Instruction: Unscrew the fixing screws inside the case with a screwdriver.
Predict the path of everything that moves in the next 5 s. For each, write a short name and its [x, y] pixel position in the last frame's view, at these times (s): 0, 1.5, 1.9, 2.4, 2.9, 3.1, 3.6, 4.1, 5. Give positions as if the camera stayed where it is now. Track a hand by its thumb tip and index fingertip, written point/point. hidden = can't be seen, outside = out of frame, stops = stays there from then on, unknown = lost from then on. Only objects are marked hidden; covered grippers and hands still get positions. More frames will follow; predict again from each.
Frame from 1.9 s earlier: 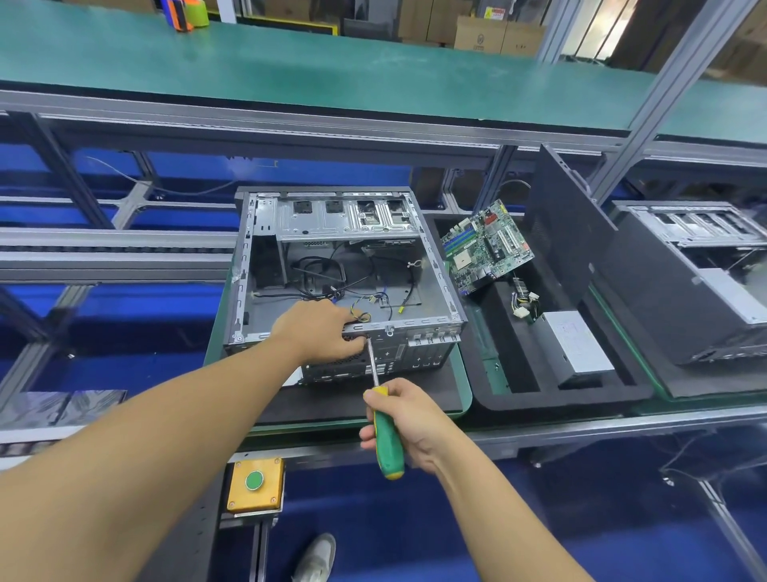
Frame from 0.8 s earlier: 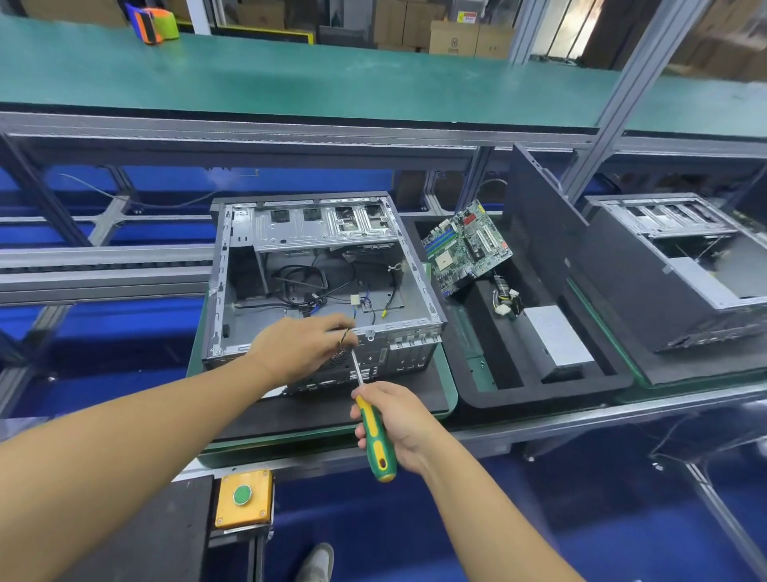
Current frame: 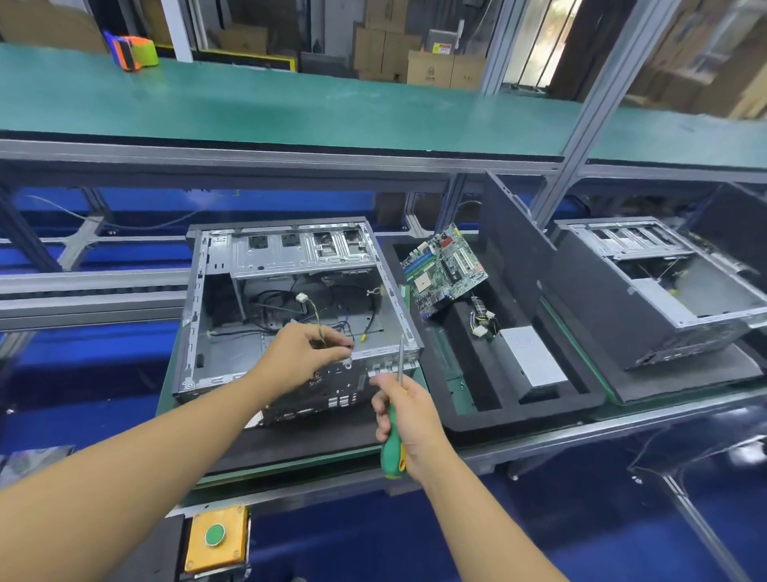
green and yellow screwdriver: [394, 430] [472, 376] [409, 384] [327, 475] [294, 482] [293, 483] [292, 484] [287, 480] [293, 469]
left hand: [349, 354]/[350, 349] [348, 359]/[339, 360] [283, 396]/[296, 382] [269, 400]/[282, 384] [273, 388]/[276, 389] [273, 389]/[275, 391] [272, 388]/[272, 389] stops
right hand: [374, 380]/[370, 387] [465, 348]/[455, 347] [405, 351]/[394, 349] [316, 444]/[303, 446] [289, 456]/[280, 425] [290, 454]/[281, 427] [288, 455]/[278, 428] [284, 459]/[272, 446] [286, 461]/[281, 441]

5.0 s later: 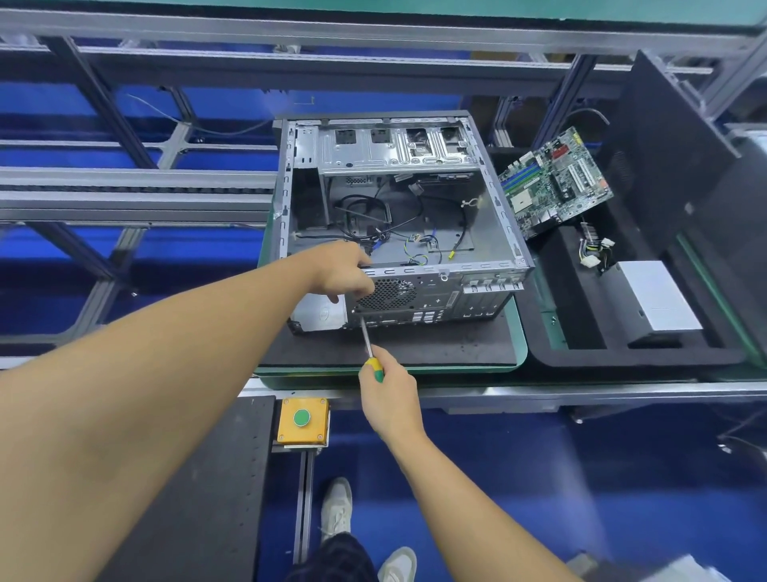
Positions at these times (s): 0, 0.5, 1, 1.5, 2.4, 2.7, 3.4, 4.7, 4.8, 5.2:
green and yellow screwdriver: [378, 373] [377, 374] [360, 395] [370, 383] [365, 390] [370, 376] [366, 389] [377, 392] stops
right hand: [371, 364]/[365, 345] [372, 361]/[373, 338] [358, 356]/[345, 353] [361, 360]/[352, 347] [360, 359]/[342, 357] [362, 361]/[363, 356] [356, 356]/[345, 374] [376, 369]/[354, 386] [370, 372]/[361, 385] [371, 366]/[351, 387]

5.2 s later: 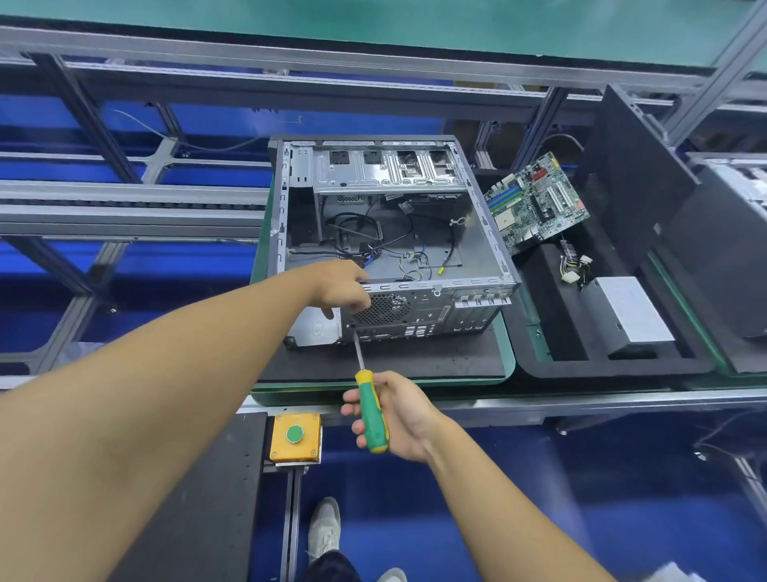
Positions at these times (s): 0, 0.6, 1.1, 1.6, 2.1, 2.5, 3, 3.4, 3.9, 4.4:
right hand: [366, 380]/[347, 401] [363, 383]/[339, 398] [365, 379]/[339, 398] [364, 371]/[348, 393] [359, 376]/[351, 396] [357, 384]/[370, 397] [356, 388]/[365, 394] [361, 388]/[353, 395] stops

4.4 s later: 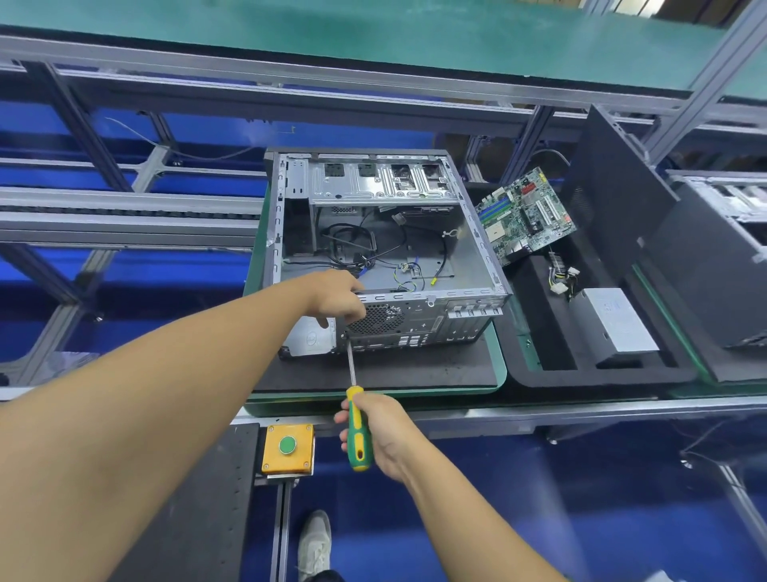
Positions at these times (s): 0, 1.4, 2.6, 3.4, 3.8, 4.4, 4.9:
green and yellow screwdriver: [357, 421] [367, 422] [486, 391] [507, 377] [427, 400] [412, 406] [414, 404]
left hand: [352, 318]/[350, 318] [356, 339]/[351, 346] [466, 351]/[460, 340] [368, 301]/[352, 312] [347, 329]/[347, 316] [346, 325]/[341, 316] [347, 325]/[338, 318]
right hand: [353, 396]/[342, 407] [350, 397]/[364, 389] [470, 353]/[466, 359] [507, 357]/[502, 354] [425, 378]/[419, 372] [406, 380]/[403, 347] [407, 379]/[405, 344]

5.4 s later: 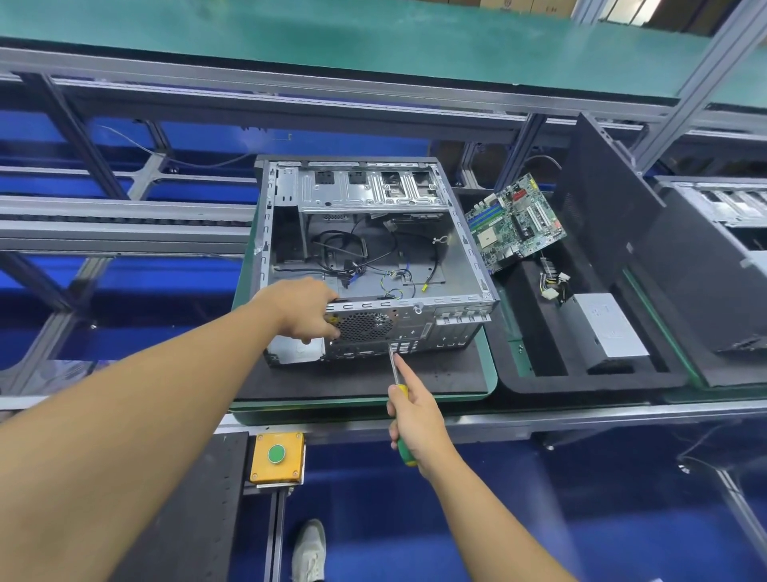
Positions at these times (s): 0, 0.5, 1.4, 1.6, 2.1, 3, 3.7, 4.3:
right hand: [394, 388]/[391, 351] [393, 384]/[392, 352] [386, 387]/[388, 388] [382, 386]/[380, 411] [385, 378]/[379, 403] [389, 389]/[399, 401] [399, 382]/[379, 402] [393, 387]/[384, 401]

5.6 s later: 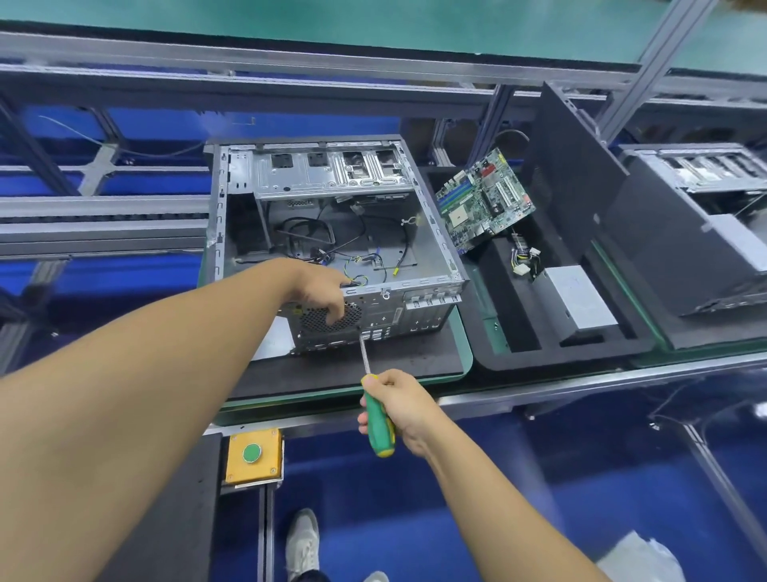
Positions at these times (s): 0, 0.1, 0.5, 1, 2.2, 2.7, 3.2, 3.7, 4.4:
green and yellow screwdriver: [375, 409] [382, 409] [381, 409] [382, 411] [399, 416] [420, 418] [435, 446] [341, 406] [333, 396]
left hand: [335, 317]/[340, 285] [334, 318]/[341, 281] [333, 321]/[340, 288] [333, 319]/[335, 288] [356, 299]/[370, 258] [342, 368]/[329, 365] [356, 367]/[365, 360] [299, 316]/[300, 286] [304, 306]/[305, 282]
right hand: [363, 377]/[367, 388] [360, 380]/[377, 383] [361, 376]/[368, 384] [362, 381]/[374, 380] [383, 384]/[377, 390] [402, 386]/[394, 389] [428, 422]/[410, 415] [325, 370]/[312, 341] [317, 359]/[305, 320]

